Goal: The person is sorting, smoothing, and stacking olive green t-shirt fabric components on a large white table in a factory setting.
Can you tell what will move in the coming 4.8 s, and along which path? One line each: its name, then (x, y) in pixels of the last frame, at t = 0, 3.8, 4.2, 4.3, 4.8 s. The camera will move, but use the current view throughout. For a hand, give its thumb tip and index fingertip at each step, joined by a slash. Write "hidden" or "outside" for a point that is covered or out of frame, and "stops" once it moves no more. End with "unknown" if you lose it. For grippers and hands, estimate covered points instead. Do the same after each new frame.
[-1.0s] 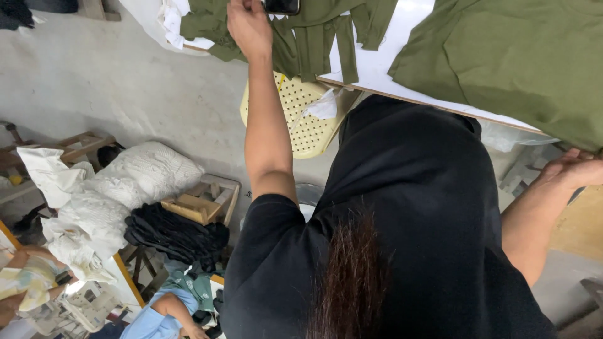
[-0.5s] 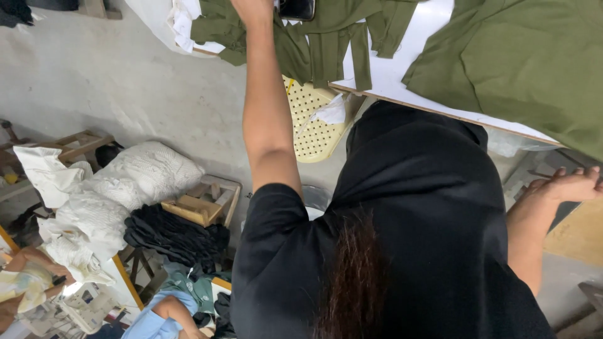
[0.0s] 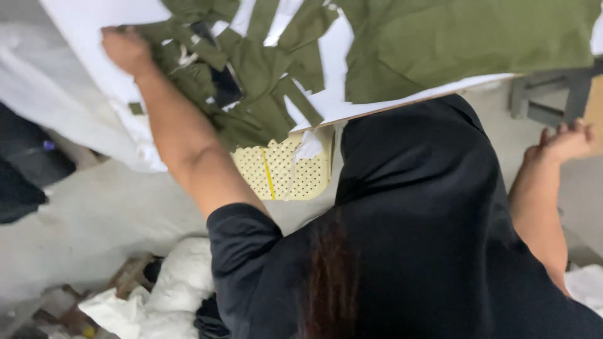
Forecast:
short olive green fabric strip: hidden hidden (326, 29) (403, 36) (478, 46)
right hand: (579, 122)/(588, 122) (443, 49)/outside (457, 71)/outside (461, 73)/(492, 3) (504, 47)/(520, 34)

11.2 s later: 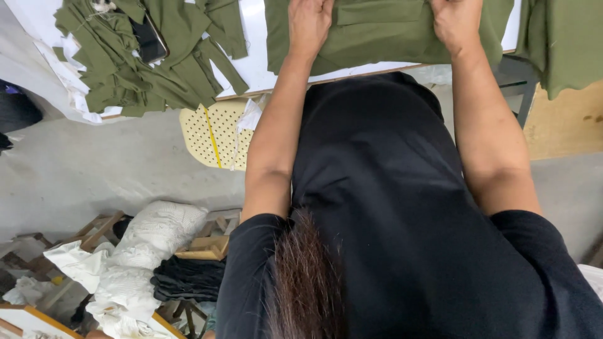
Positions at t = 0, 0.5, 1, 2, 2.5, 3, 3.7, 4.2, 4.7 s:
short olive green fabric strip: (379, 12) (386, 1) outside outside outside outside outside hidden hidden
long olive green fabric band: hidden hidden hidden hidden hidden hidden (407, 37) (376, 0) (395, 8)

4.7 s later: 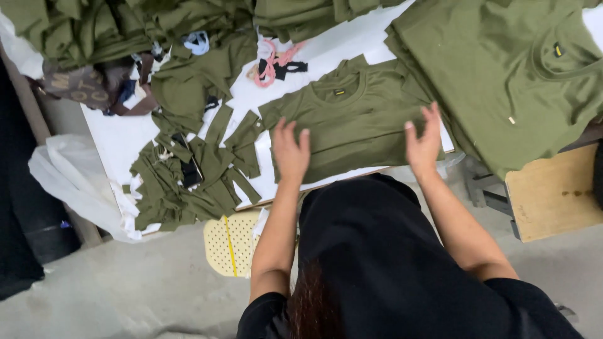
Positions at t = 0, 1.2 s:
left hand: (305, 130)/(294, 123) (346, 132)/(335, 110)
right hand: (409, 123)/(423, 108) (448, 79)/(460, 87)

